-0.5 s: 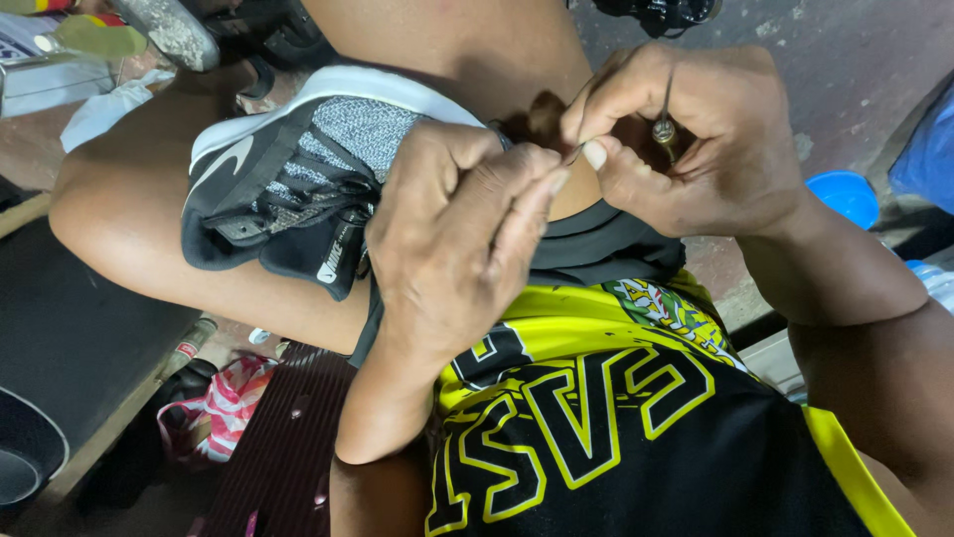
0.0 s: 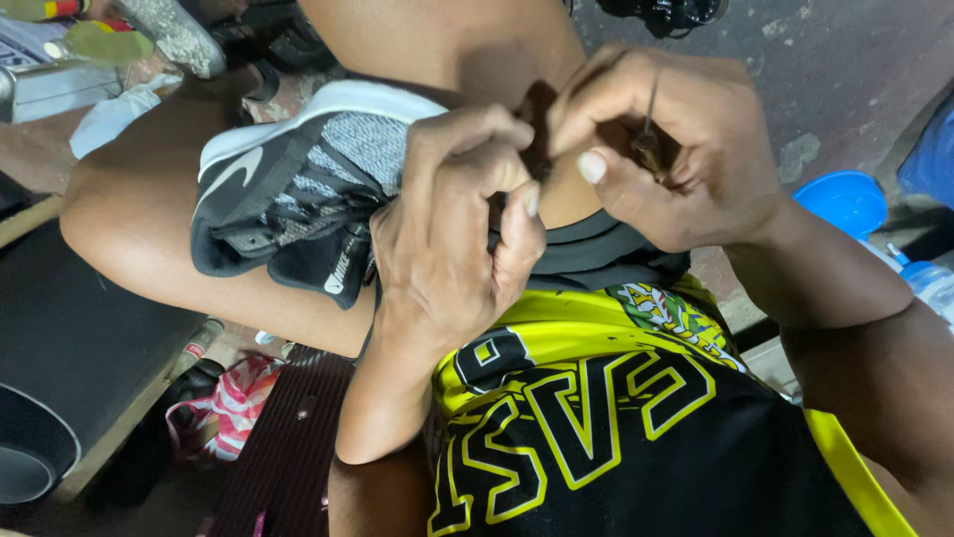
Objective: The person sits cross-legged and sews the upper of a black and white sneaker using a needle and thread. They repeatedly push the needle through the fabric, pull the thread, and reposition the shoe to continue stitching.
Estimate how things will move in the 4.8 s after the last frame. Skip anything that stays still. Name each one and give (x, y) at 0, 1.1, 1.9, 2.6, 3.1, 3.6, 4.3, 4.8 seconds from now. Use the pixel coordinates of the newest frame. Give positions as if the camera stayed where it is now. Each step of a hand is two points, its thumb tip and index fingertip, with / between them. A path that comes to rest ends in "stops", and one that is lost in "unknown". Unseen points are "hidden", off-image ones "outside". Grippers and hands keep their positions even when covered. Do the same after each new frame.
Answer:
black and white sneaker: (328, 186) (350, 175) (372, 194) (349, 175) (310, 169) (301, 195) (326, 218) (324, 215)
sewing awl needle with wooden handle: (648, 143) (576, 183) (542, 225) (554, 205) (587, 166) (755, 99) (611, 161) hidden
black thread: (540, 164) (398, 229) (367, 263) (392, 237) (489, 201) (575, 174) (527, 219) (559, 192)
left hand: (539, 182)/(516, 165) (356, 244)/(316, 170) (331, 283)/(287, 223) (345, 276)/(299, 222) (388, 261)/(369, 220) (497, 213)/(494, 163) (555, 243)/(498, 147) (501, 219)/(450, 163)
right hand: (573, 154)/(571, 138) (511, 207)/(493, 163) (497, 266)/(480, 231) (475, 205)/(470, 175) (523, 201)/(527, 201) (671, 128)/(643, 123) (558, 146)/(577, 145) unknown

